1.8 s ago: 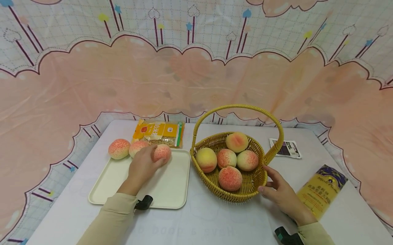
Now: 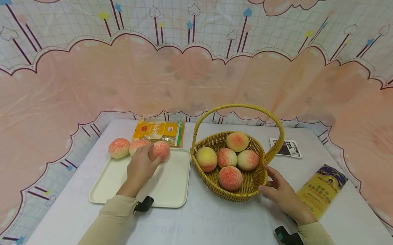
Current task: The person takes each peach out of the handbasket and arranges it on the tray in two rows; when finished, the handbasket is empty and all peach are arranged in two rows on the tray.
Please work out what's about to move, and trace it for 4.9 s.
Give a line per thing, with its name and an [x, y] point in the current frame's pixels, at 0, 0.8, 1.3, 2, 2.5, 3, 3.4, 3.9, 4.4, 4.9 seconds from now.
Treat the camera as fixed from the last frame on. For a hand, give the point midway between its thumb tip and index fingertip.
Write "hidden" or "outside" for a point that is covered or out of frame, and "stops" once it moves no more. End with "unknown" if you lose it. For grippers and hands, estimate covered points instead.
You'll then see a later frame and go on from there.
pink speckled peach: [230, 178] [230, 178] [230, 178] [231, 178] [234, 180] [235, 181] [236, 181] [236, 181] [236, 178] [232, 169]
left hand: [153, 151] [188, 162] [218, 167] [228, 170] [229, 174] [231, 177] [232, 177] [231, 179] [232, 174] [228, 164]

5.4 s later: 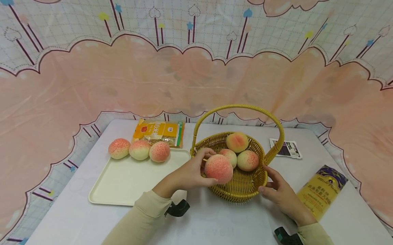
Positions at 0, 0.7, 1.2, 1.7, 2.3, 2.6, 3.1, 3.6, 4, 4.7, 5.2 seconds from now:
pink speckled peach: [219, 169] [191, 162] [179, 157] [176, 156] [179, 158] [179, 161] [180, 162] [181, 157] stops
left hand: [213, 167] [188, 159] [174, 154] [172, 156] [176, 157] [175, 159] [171, 162] [173, 157] stops

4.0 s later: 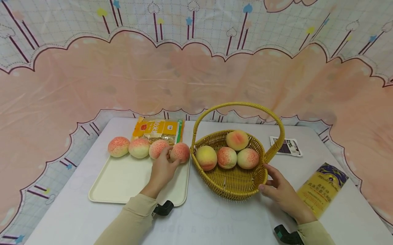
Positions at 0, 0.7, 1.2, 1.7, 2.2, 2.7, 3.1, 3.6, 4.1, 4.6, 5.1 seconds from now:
left hand: [172, 153] [173, 151] [174, 153] [177, 159] [175, 157] [174, 156] [181, 157] [202, 157] [218, 151] [228, 151] [229, 151]

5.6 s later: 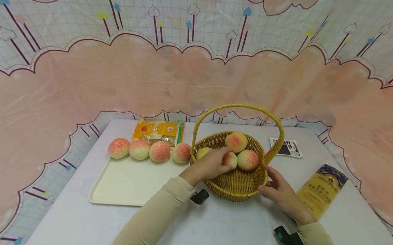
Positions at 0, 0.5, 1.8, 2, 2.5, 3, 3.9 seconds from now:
pink speckled peach: [228, 161] [230, 167] [233, 171] [232, 170] [234, 172] [234, 165] [196, 167]
left hand: [229, 158] [228, 161] [230, 168] [229, 168] [230, 169] [229, 163] [190, 164]

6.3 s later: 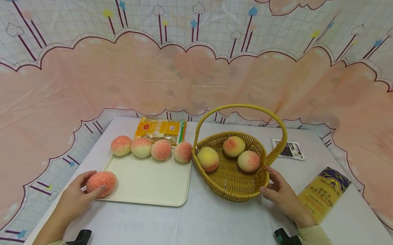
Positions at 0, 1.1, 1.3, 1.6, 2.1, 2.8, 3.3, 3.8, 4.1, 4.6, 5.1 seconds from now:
left hand: [97, 178] [96, 180] [94, 181] [93, 181] [108, 169] [183, 169] [211, 166] [214, 162] [215, 158] [216, 154] [215, 154]

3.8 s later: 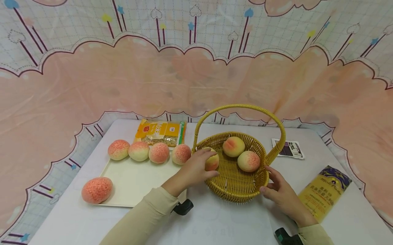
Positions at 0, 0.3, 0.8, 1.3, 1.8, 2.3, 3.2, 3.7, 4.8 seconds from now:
yellow peach with red blush: [210, 160] [211, 158] [212, 155] [213, 155] [214, 157] [217, 163] [218, 163] [219, 161] [180, 166]
left hand: [214, 163] [215, 159] [215, 154] [214, 154] [215, 153] [217, 151] [218, 160] [217, 158] [176, 164]

